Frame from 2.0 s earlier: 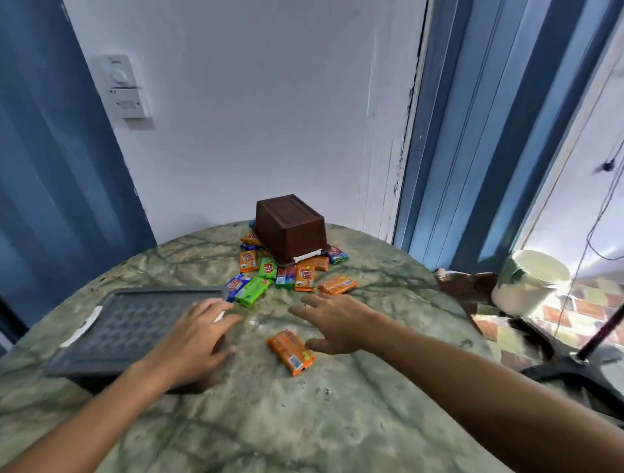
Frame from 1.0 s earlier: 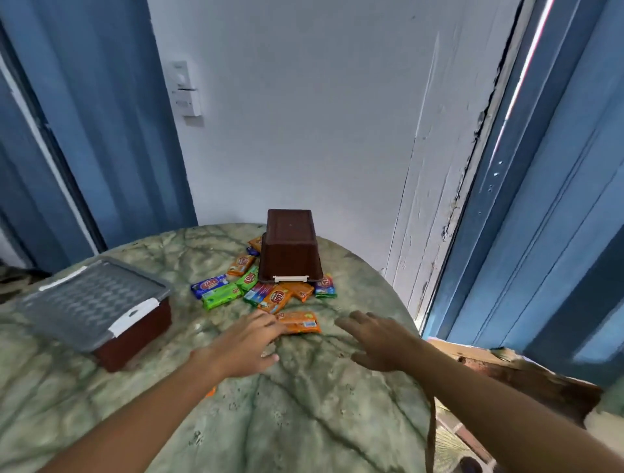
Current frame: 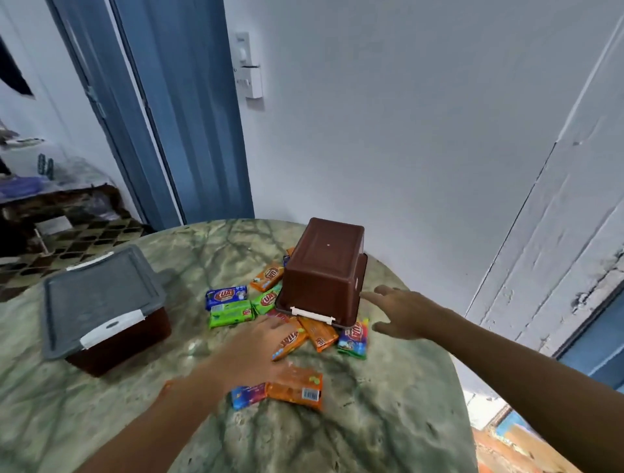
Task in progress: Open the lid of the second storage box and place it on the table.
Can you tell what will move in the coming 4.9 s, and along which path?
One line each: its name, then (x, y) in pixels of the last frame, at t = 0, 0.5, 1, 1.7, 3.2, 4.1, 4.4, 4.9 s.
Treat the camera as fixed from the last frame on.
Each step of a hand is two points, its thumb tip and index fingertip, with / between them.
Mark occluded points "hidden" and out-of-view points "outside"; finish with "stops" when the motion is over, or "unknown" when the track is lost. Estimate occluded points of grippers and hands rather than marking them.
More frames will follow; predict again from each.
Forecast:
brown storage box: (325, 270) (330, 268) (328, 270) (329, 285) outside outside stops
grey box lid: hidden hidden hidden (315, 254) outside outside outside outside
left hand: (293, 357)/(300, 320) (335, 292)/(323, 293) (316, 259)/(325, 274) (249, 270)/(285, 272) outside outside outside outside
right hand: (371, 322)/(357, 287) (378, 249)/(372, 244) (330, 220)/(337, 230) (356, 199)/(340, 224) outside (71, 440)/(51, 423) (34, 438)/(31, 443) (103, 420)/(104, 433)

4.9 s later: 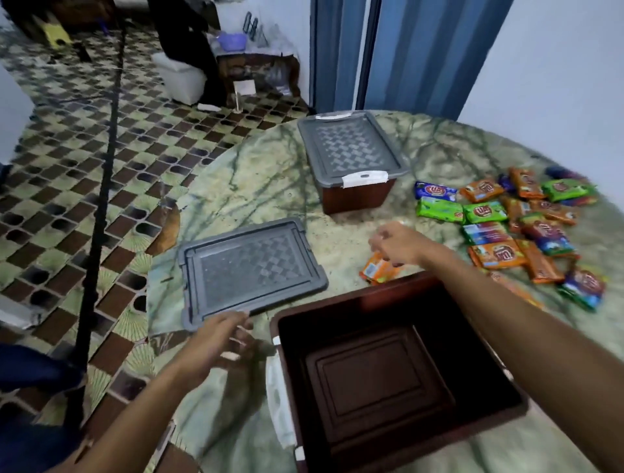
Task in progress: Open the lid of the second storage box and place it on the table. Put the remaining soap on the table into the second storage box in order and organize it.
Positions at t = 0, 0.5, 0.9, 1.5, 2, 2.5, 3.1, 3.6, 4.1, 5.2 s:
brown storage box: (393, 373) (440, 373) (459, 373) (452, 381) (452, 381) (452, 381) (495, 369) (505, 321) stops
orange soap bar: (380, 268) (380, 268) (380, 268) (392, 254) (443, 338) (418, 346) (427, 329) stops
orange soap bar: (515, 290) (515, 290) (515, 290) (509, 298) (507, 369) (459, 364) (521, 368) stops
rainbow soap bar: (471, 278) (471, 278) (471, 278) (471, 278) (471, 278) (471, 278) (471, 278) (471, 278) (461, 278) (441, 345)
rainbow soap bar: (583, 286) (583, 286) (583, 286) (583, 286) (583, 286) (583, 286) (583, 286) (583, 286) (563, 301) (500, 379)
left hand: (247, 313)/(251, 331) (347, 274)/(359, 296) (393, 253)/(398, 279) (411, 270)/(403, 238) (455, 354)/(487, 326) (465, 339)/(478, 326) (455, 261)/(450, 283) (502, 256)/(499, 238) (468, 285)/(476, 271) (488, 267)/(483, 262)
right hand: (376, 245)/(376, 254) (568, 336)/(530, 350) (604, 378)/(583, 384) (512, 312)/(516, 285) (527, 401)/(515, 342) (480, 361)/(482, 333) outside/(617, 373) outside (597, 292)/(584, 271) outside

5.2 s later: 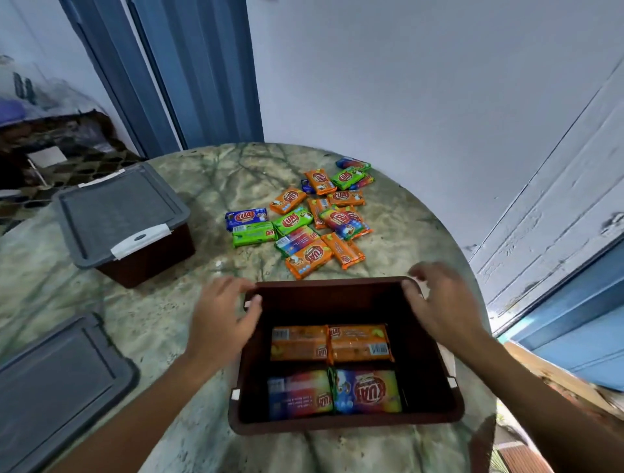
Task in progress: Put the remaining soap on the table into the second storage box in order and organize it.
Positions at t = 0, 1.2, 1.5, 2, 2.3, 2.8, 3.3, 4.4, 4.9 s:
rainbow soap bar: (296, 241) (300, 238) (298, 237) (300, 211) (315, 287) (321, 293) (317, 274) stops
rainbow soap bar: (341, 221) (334, 218) (336, 218) (358, 207) (359, 278) (351, 291) (362, 283) stops
orange soap bar: (308, 258) (308, 258) (308, 258) (308, 258) (308, 258) (308, 258) (308, 258) (309, 232) (315, 317)
orange soap bar: (343, 250) (343, 250) (343, 250) (343, 250) (343, 250) (343, 250) (343, 250) (344, 195) (367, 307)
left hand: (255, 293)/(253, 289) (302, 254)/(301, 228) (289, 257)/(293, 229) (291, 225)/(295, 203) (308, 297)/(314, 273) (308, 300)/(314, 281) (334, 252)/(327, 256) (314, 241)/(309, 208) (317, 319)/(323, 292)
right hand: (402, 283)/(408, 278) (332, 229)/(337, 212) (336, 230)/(340, 212) (359, 230)/(352, 192) (368, 293)/(352, 260) (370, 297)/(349, 274) (349, 225)/(340, 224) (341, 212)/(343, 173) (374, 317)/(352, 278)

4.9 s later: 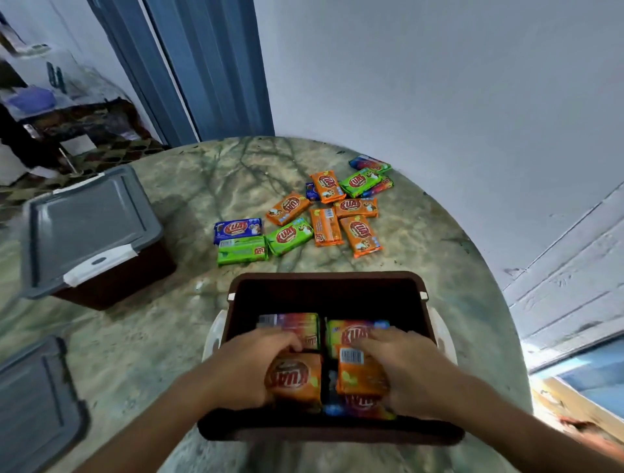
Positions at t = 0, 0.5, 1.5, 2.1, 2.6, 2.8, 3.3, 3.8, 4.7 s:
rainbow soap bar: (291, 329) (308, 338) (289, 325) (292, 320) (291, 317) (293, 317) (305, 312) stops
rainbow soap bar: (356, 334) (350, 342) (347, 330) (347, 325) (350, 321) (351, 318) (359, 298) stops
orange soap bar: (293, 376) (293, 389) (301, 366) (303, 360) (306, 362) (306, 360) (320, 347) stops
orange soap bar: (362, 371) (361, 391) (352, 368) (351, 353) (351, 351) (350, 352) (352, 333) stops
left hand: (291, 391)/(304, 350) (290, 351)/(310, 309) (293, 377)/(321, 330) (288, 387)/(317, 318) (296, 366)/(320, 306) (290, 342)/(309, 306) (297, 331)/(312, 307) (293, 342)/(313, 308) (261, 329)/(261, 302)
right hand: (367, 392)/(344, 332) (367, 349)/(359, 319) (355, 391)/(332, 332) (346, 369)/(353, 311) (344, 376)/(353, 305) (354, 395)/(326, 314) (348, 394)/(327, 313) (348, 395)/(326, 311) (386, 341)/(385, 301)

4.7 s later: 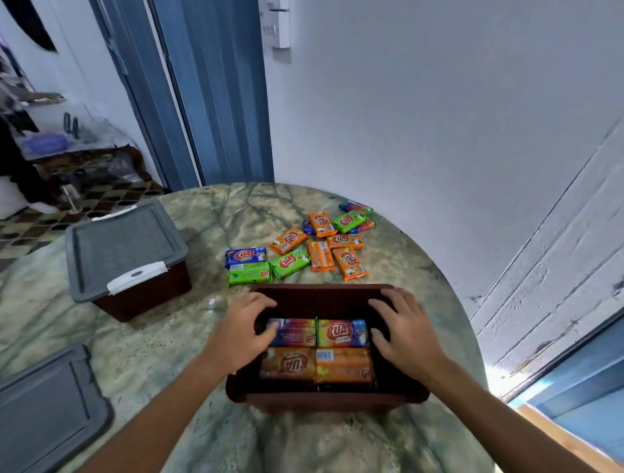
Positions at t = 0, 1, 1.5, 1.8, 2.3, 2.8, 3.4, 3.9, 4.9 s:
brown storage box: (327, 347) (355, 311) (365, 307) stops
green soap bar: (290, 261) (290, 261) (290, 261) (290, 261) (298, 258) (297, 231) (336, 301) (334, 302) (325, 296)
orange soap bar: (321, 255) (321, 255) (321, 255) (321, 255) (317, 258) (323, 218) (363, 283) (361, 287) (371, 275)
green soap bar: (250, 273) (250, 273) (250, 273) (250, 273) (250, 273) (250, 273) (250, 273) (250, 273) (262, 279)
orange soap bar: (349, 263) (349, 263) (349, 263) (349, 263) (349, 263) (349, 263) (349, 263) (349, 263) (330, 267)
left hand: (277, 321)/(274, 303) (277, 295)/(293, 302) (289, 295)/(309, 304) (286, 300)/(289, 304) (298, 270)/(289, 244) (306, 242)/(289, 226) (336, 307)/(324, 297) (325, 306)/(320, 300) (264, 287)/(259, 264)
right hand: (371, 332)/(370, 304) (403, 257)/(399, 281) (407, 251)/(405, 275) (405, 253)/(406, 242) (328, 270)/(304, 239) (319, 226)/(317, 209) (353, 285)/(363, 263) (362, 295)/(362, 293) (330, 276)/(319, 256)

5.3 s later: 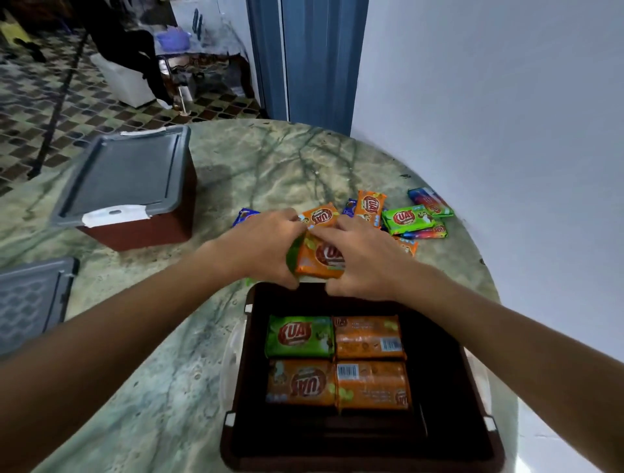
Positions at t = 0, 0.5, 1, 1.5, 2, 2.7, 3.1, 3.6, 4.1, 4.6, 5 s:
green soap bar: (293, 255) (318, 387) stops
orange soap bar: (323, 256) (368, 383) (365, 383) (363, 383) (363, 384) stops
left hand: (299, 288)/(300, 239) (308, 395)/(322, 351) (308, 412)/(336, 328) (325, 387)/(340, 315) (316, 384)/(344, 318) (310, 405)/(327, 320) (313, 404)/(326, 320) (310, 404)/(326, 320) (304, 409)/(326, 321) (306, 403)/(334, 323) (306, 397)/(342, 324)
right hand: (320, 283)/(311, 222) (387, 407)/(363, 357) (369, 404)/(367, 322) (350, 384)/(372, 314) (353, 362)/(373, 323) (353, 420)/(335, 327) (352, 422)/(337, 329) (355, 425)/(335, 329) (360, 416)/(339, 319) (356, 366)/(375, 303) (359, 365)/(377, 327)

